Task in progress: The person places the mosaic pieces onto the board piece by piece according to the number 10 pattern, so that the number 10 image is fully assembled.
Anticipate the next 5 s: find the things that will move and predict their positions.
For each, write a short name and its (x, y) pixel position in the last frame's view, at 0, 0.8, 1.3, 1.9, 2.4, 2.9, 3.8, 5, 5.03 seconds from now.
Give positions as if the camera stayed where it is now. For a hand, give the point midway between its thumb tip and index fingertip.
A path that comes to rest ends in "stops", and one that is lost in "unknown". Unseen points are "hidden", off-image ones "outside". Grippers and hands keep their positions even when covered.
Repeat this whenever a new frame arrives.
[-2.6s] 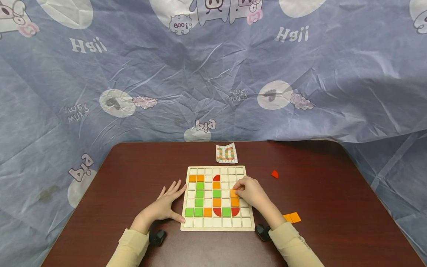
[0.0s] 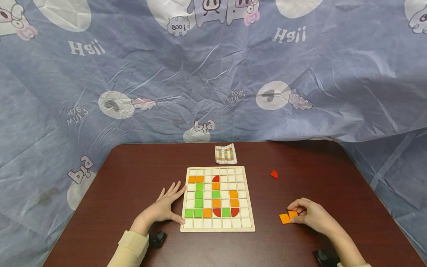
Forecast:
orange square tile: (293, 214) (273, 192) (245, 180) (235, 183) stops
orange square tile: (284, 219) (284, 219) (284, 219) (284, 219) (284, 219) (284, 219) (284, 219) (275, 211) (275, 211)
right hand: (294, 217) (275, 195) (250, 182) (241, 183) (238, 184) (238, 185) (268, 198) (278, 215) (278, 215)

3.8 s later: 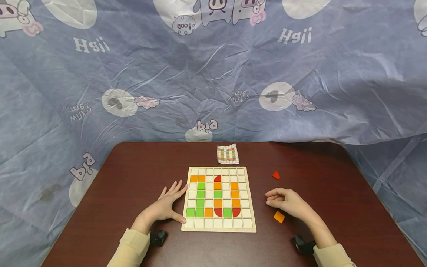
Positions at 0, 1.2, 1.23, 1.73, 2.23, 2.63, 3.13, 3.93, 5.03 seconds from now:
orange square tile: (279, 217) (279, 213) (278, 213) (271, 198) (253, 183) (241, 178) (236, 176) (234, 178) (232, 177)
right hand: (270, 200) (280, 216) (280, 216) (274, 200) (257, 184) (245, 178) (240, 176) stops

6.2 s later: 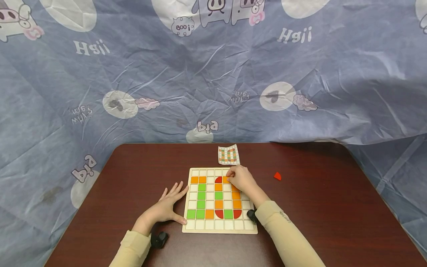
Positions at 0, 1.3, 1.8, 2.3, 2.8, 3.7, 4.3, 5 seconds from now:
red quarter-circle tile: (278, 176) (277, 176) (277, 173) (275, 174) (253, 172) (234, 179) stops
right hand: (232, 179) (284, 174) (280, 174) (277, 176) (258, 171) (237, 177) (237, 178) unknown

